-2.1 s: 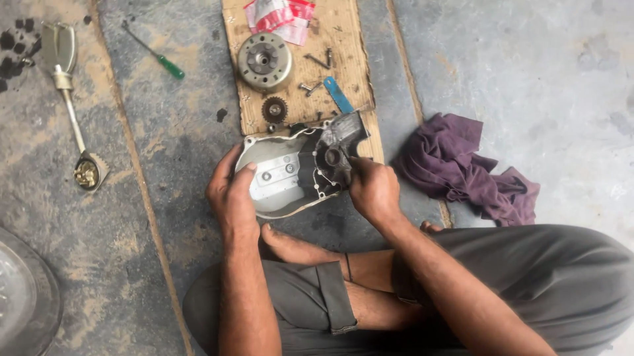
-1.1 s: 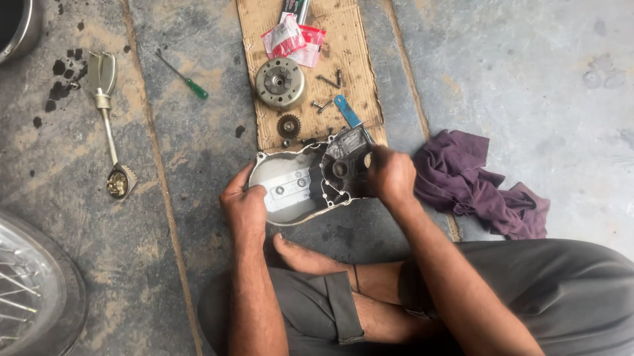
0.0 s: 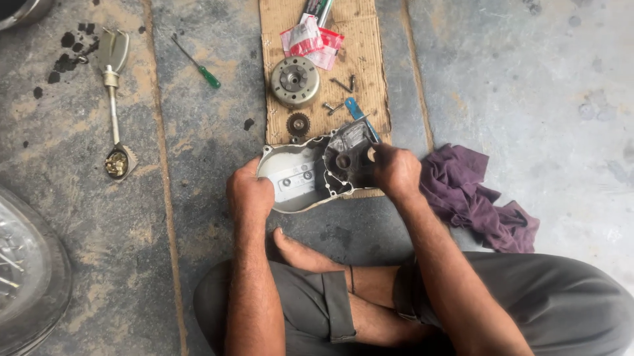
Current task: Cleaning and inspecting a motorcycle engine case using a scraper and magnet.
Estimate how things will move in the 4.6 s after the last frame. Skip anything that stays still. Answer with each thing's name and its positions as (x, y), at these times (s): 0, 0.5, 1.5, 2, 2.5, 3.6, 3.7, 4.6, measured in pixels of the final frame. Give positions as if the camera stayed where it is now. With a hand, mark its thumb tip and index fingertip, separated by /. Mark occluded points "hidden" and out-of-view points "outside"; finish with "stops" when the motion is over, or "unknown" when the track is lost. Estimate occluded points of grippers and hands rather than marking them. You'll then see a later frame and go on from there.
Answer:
thin dark metal scraper: (371, 139) (367, 140) (345, 134) (344, 134) (344, 134) (352, 136) stops
left hand: (259, 182)/(264, 157) (258, 182)/(265, 161) (263, 170)/(264, 170) (262, 170)/(264, 168) stops
right hand: (376, 152)/(375, 151) (367, 149)/(369, 146) (360, 140)/(349, 135) (362, 131)/(352, 132) (366, 125)/(347, 129) (368, 131)/(354, 133) (367, 135)/(357, 133) (363, 154)/(361, 139)

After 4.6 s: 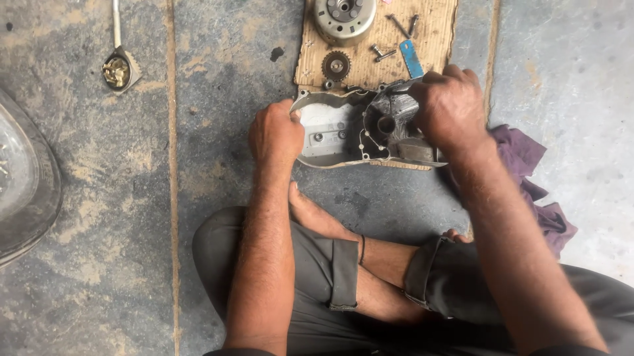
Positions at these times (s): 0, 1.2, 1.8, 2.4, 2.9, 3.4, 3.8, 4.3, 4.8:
metal engine case cover: (367, 127) (348, 128) (358, 125) (358, 128) (363, 121) (364, 123) (362, 118) stops
thin dark metal scraper: (401, 92) hidden hidden (443, 124) (456, 117) (443, 116) (423, 111) (394, 111) (393, 108)
left hand: (297, 114)/(292, 106) (286, 114)/(287, 109) (300, 112)/(299, 120) (308, 103)/(299, 99) (311, 100)/(305, 95) (312, 98)/(312, 95) (314, 98)/(311, 96) (305, 88)/(309, 93) (307, 91)/(305, 90)
right hand: (409, 115)/(412, 97) (412, 126)/(404, 118) (443, 124)/(439, 112) (462, 141)/(449, 124) (471, 135)/(464, 125) (459, 129)/(452, 120) (426, 121)/(429, 108) (403, 129)/(398, 112) (407, 128)/(397, 112)

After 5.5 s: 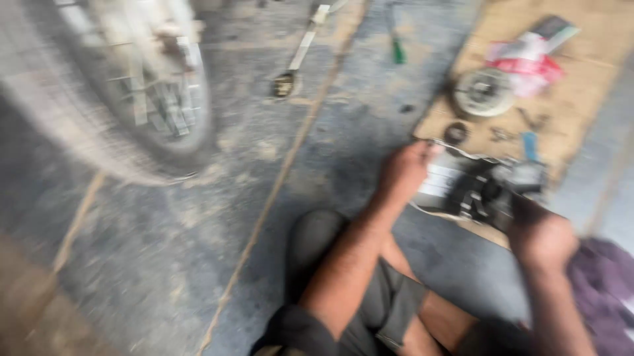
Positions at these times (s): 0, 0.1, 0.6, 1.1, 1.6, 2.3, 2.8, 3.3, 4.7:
metal engine case cover: (475, 188) (468, 185) (480, 189) (486, 190) (478, 191) (480, 189) (474, 191) (475, 193) (466, 198)
thin dark metal scraper: (517, 186) (517, 185) (517, 179) (521, 184) (512, 189) (515, 195) (504, 184) (515, 186) (504, 195)
left hand: (436, 148)/(432, 148) (423, 159)/(435, 152) (441, 150)/(434, 150) (442, 150)/(434, 152) (440, 150)/(430, 153) (438, 150)/(431, 150) (434, 152)/(427, 153) (440, 153)/(430, 153) (430, 156)/(417, 160)
right hand: (516, 203)/(516, 200) (517, 213)/(519, 202) (521, 203)/(520, 187) (521, 206)/(521, 187) (522, 205)/(518, 191) (524, 212)/(520, 204) (513, 206)/(514, 190) (510, 212)/(518, 192) (521, 204)/(513, 196)

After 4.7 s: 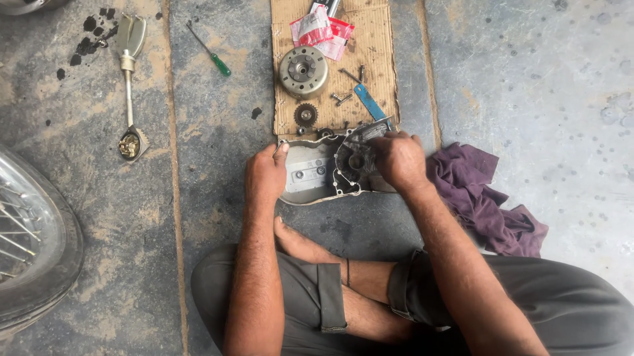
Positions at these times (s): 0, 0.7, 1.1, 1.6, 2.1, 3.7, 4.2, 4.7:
metal engine case cover: (335, 164) (337, 165) (336, 163) (338, 166) (336, 166) hidden (367, 143) (342, 166)
thin dark metal scraper: (365, 144) (380, 129) (380, 131) (384, 127) (374, 142) hidden hidden hidden
right hand: (379, 145)/(371, 141) (395, 139)/(388, 131) (395, 137)/(386, 137) (394, 138)/(388, 132) (386, 146)/(380, 143) unknown

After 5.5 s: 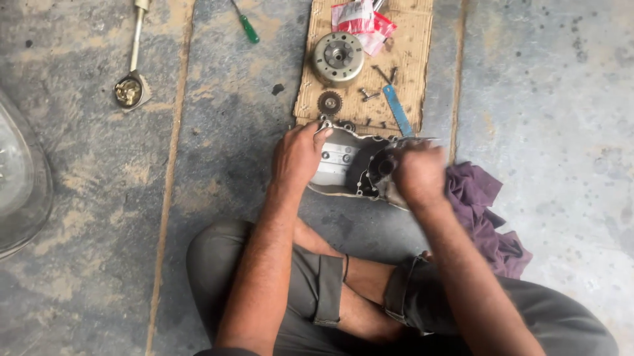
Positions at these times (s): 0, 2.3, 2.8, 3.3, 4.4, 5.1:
metal engine case cover: (365, 164) (379, 156) (367, 129) (360, 156) (350, 145) (345, 144)
left hand: (329, 129)/(323, 128) (356, 127)/(346, 114) (360, 105)/(347, 90) (312, 120)/(317, 116) (313, 118)/(296, 99) (305, 124)/(294, 102)

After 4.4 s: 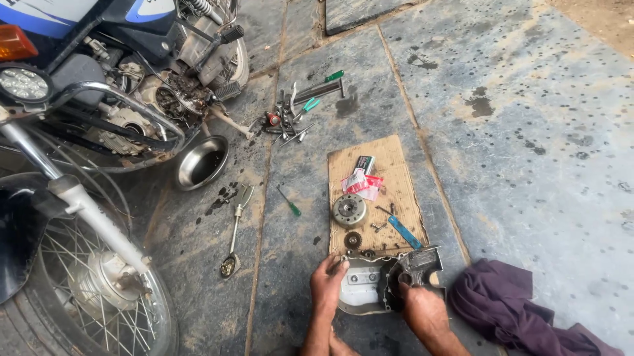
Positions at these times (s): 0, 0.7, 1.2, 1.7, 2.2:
metal engine case cover: (386, 282) (381, 282) (355, 246) (363, 236) (426, 220)
thin dark metal scraper: (407, 285) (401, 279) (450, 261) (426, 279) hidden
left hand: (347, 266)/(335, 255) (341, 271)/(334, 258) (318, 267)/(307, 247) (322, 265)/(310, 245) (402, 271)/(407, 258)
right hand: (412, 299)/(406, 292) (412, 294)/(410, 295) (462, 270)/(457, 264) (446, 287)/(436, 274) (454, 277)/(473, 261)

